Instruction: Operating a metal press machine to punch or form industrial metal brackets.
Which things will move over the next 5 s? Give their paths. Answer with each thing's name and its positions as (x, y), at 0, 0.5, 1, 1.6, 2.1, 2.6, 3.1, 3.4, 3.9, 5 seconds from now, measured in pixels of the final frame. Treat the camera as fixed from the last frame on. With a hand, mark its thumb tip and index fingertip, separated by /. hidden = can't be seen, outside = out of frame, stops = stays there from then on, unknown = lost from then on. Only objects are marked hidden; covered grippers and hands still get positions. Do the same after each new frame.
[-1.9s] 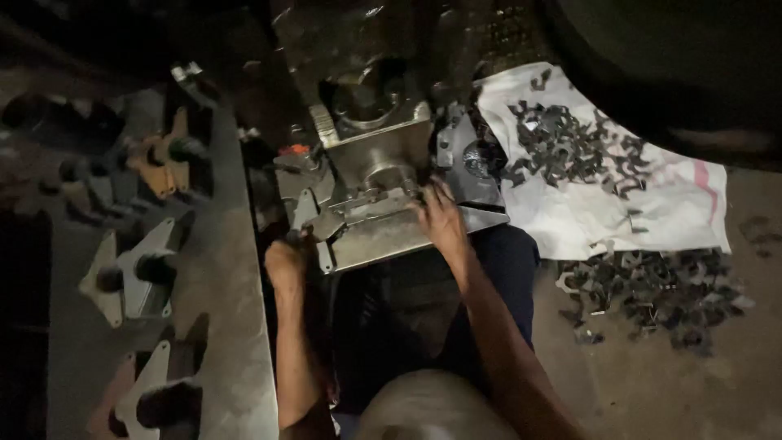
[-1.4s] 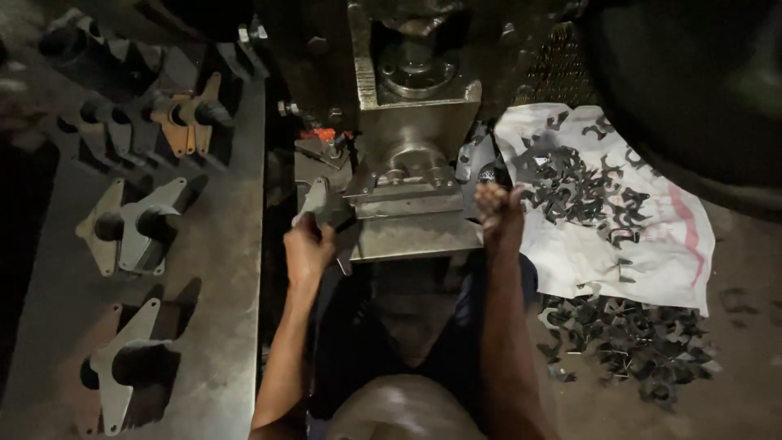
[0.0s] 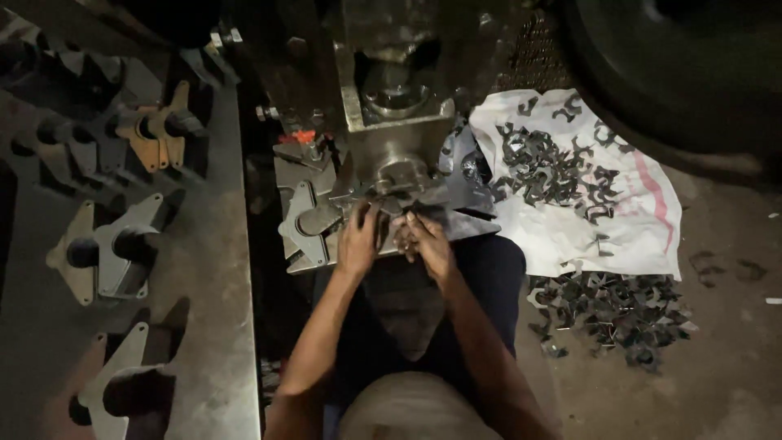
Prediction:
grey metal bracket: (381, 205) (381, 233) (413, 218) (410, 211) (434, 213) hidden hidden hidden hidden hidden
grey metal bracket: (295, 226) (295, 226) (295, 226) (292, 227) (276, 233) (367, 216) (363, 203) (377, 209) (382, 220) (412, 182)
left hand: (378, 227)/(374, 204) (373, 226)/(376, 220) (377, 247)/(383, 242) (281, 237)/(256, 246) (280, 237)/(280, 244) (358, 205)/(353, 220) (368, 227)/(364, 233) (358, 245)/(347, 233) (364, 214)/(366, 214) (295, 229)/(265, 219)
right hand: (411, 215)/(395, 224) (399, 246)/(393, 246) (412, 235)/(397, 227) (408, 217)/(420, 196) (436, 209)/(432, 211) (383, 231)/(375, 243) (389, 220)/(382, 235) (403, 207)/(380, 236) (427, 214)/(408, 207) (403, 201)/(393, 187)

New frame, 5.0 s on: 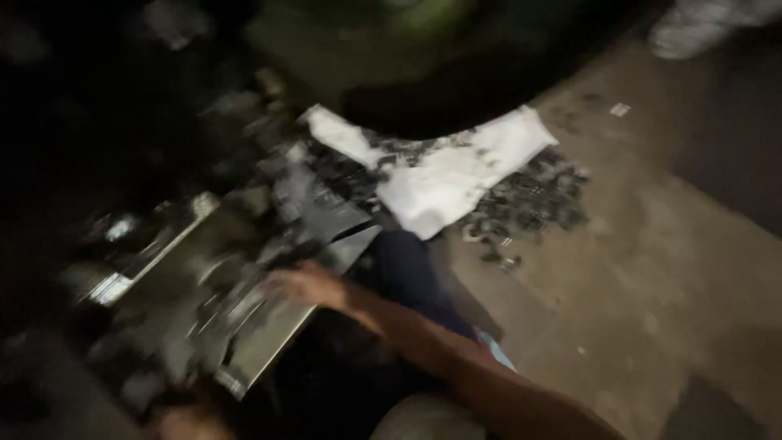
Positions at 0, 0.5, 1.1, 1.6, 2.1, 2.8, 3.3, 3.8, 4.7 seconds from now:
grey metal bracket: (271, 263) (257, 253) hidden hidden hidden hidden hidden hidden hidden
grey metal bracket: hidden hidden (242, 336) (258, 325) (250, 332) (283, 328) (293, 301) (288, 296) hidden
grey metal bracket: hidden hidden (179, 408) (179, 408) (179, 408) (179, 408) (179, 408) (210, 387) (262, 343)
right hand: (279, 282)/(265, 275) (268, 266)/(251, 254) (270, 340)/(272, 320) (283, 319)/(286, 331) (279, 319)/(288, 334) (310, 299)/(295, 303) (295, 324)/(283, 323) (291, 318)/(292, 284) (289, 329)/(292, 343)

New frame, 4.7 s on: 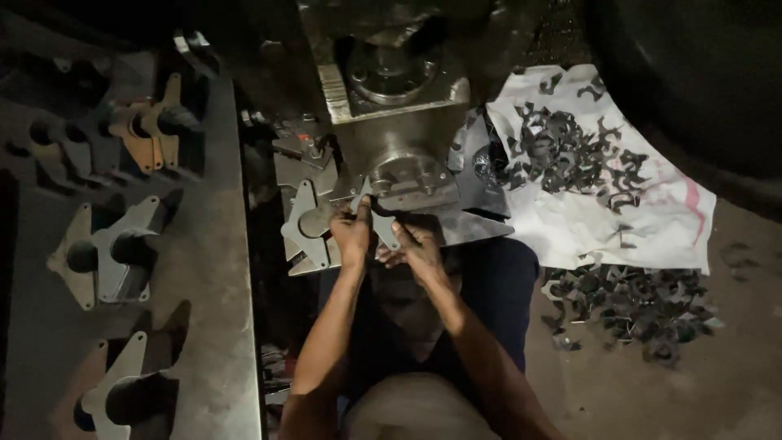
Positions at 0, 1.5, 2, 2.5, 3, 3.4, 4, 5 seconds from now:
grey metal bracket: (375, 218) (435, 204) (435, 202) hidden hidden hidden hidden hidden
grey metal bracket: (297, 227) (297, 227) (304, 213) (302, 213) (316, 207) (326, 202) (382, 220) (376, 208)
left hand: (365, 196)/(363, 212) (340, 246)/(328, 229) (290, 235)/(284, 247) (307, 235)/(295, 235) (299, 224)/(295, 231) (303, 212)/(306, 218) (375, 213)/(370, 226) (374, 229)/(368, 220)
right hand: (394, 225)/(383, 237) (416, 225)/(408, 216) (429, 209)/(442, 191) (515, 187)/(486, 181) (415, 234)/(407, 236) (403, 247)/(399, 248) (401, 239)/(387, 255) (399, 210)/(392, 224)

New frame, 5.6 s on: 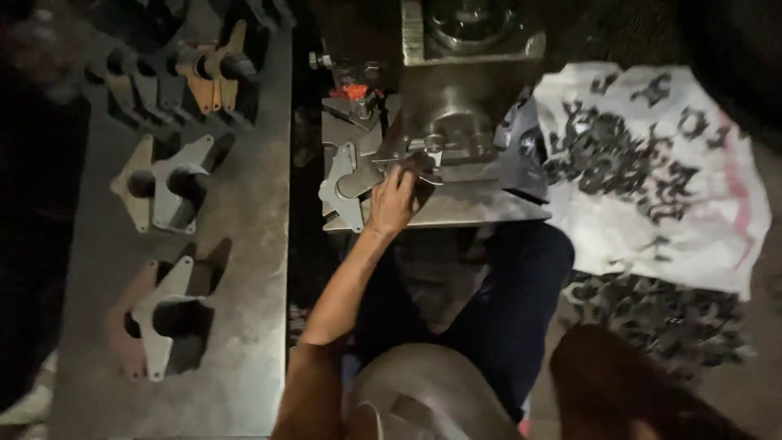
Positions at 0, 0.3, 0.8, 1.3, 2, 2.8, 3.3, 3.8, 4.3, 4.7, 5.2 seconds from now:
grey metal bracket: (413, 169) (420, 175) (422, 179) (425, 178) (412, 205) (461, 184) (461, 177) (450, 186) (514, 171) hidden hidden
grey metal bracket: (334, 189) (334, 189) (334, 189) (334, 189) (334, 189) (334, 189) (334, 189) (327, 187) (320, 181) (404, 192) (406, 179)
left hand: (414, 193)/(414, 172) (407, 198)/(414, 181) (408, 200)/(414, 184) (409, 202)/(416, 186) (400, 196)/(398, 199) (424, 212)/(428, 208) (427, 213)/(425, 208) (322, 200)/(291, 197) (320, 193)/(317, 196) (397, 187)/(393, 203) (397, 204)/(394, 210)
right hand: (489, 255)/(475, 253) (501, 260)/(491, 256) (563, 332)/(557, 325) (563, 259)/(564, 254) (454, 216)/(450, 197) (451, 202)/(447, 192) (448, 199)/(443, 191) (439, 194)/(452, 172) (529, 168)/(515, 171) (420, 211)/(410, 228) (422, 190)/(415, 205)

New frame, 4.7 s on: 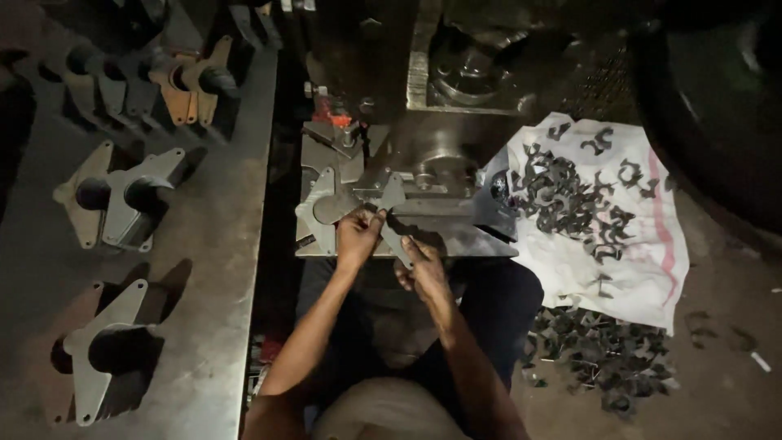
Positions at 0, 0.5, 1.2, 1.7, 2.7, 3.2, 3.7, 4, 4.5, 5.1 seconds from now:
grey metal bracket: (390, 218) (389, 204) (385, 205) (406, 218) (441, 208) (441, 213) hidden hidden hidden hidden
grey metal bracket: (310, 211) (310, 211) (310, 211) (310, 211) (310, 211) (297, 204) (293, 202) (287, 203) (378, 206) (376, 194)
left hand: (382, 212)/(376, 228) (382, 229)/(378, 235) (380, 232)/(374, 226) (386, 210)/(383, 206) (353, 232)/(352, 223) (296, 221)/(268, 235) (273, 220)/(272, 228) (281, 216)/(271, 210) (370, 213)/(364, 224) (372, 217)/(369, 219)
right hand: (405, 238)/(393, 254) (409, 217)/(400, 232) (431, 211)/(410, 213) (445, 216)/(426, 204) (415, 229)/(404, 223) (431, 224)/(441, 202) (507, 218)/(494, 215) (401, 252)/(391, 252) (392, 230)/(384, 246) (394, 206)/(385, 229)

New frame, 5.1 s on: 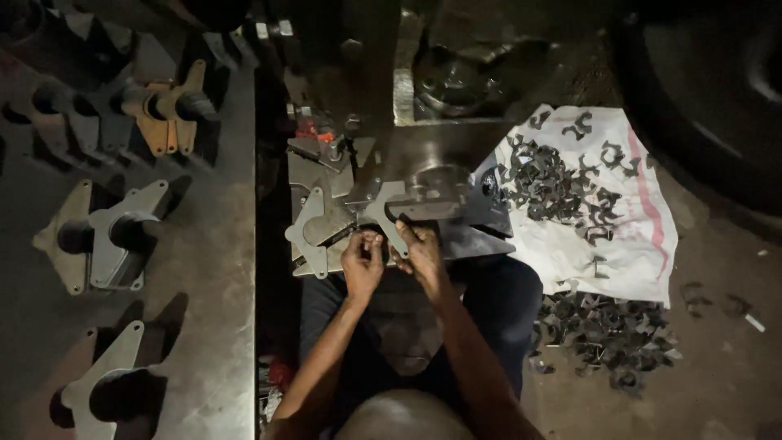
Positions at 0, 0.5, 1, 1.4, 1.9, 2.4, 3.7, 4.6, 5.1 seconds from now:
grey metal bracket: (380, 214) (397, 215) (385, 237) (434, 232) (425, 231) (456, 228) hidden hidden hidden
grey metal bracket: (301, 233) (301, 233) (301, 233) (301, 233) (297, 234) (327, 272) (396, 237) (437, 224) (427, 222)
left hand: (378, 237)/(375, 239) (385, 245)/(379, 225) (370, 230)/(368, 224) (349, 260)/(351, 252) (295, 247)/(276, 264) (321, 255)/(310, 262) (380, 256)/(369, 239) (388, 255)/(391, 251) (384, 260)/(386, 254)
right hand: (399, 223)/(393, 247) (422, 227)/(393, 249) (421, 246)/(415, 244) (415, 248)/(407, 239) (410, 241)/(431, 218) (475, 221)/(461, 217) (414, 237)/(392, 256) (414, 246)/(407, 239) (415, 233)/(430, 217)

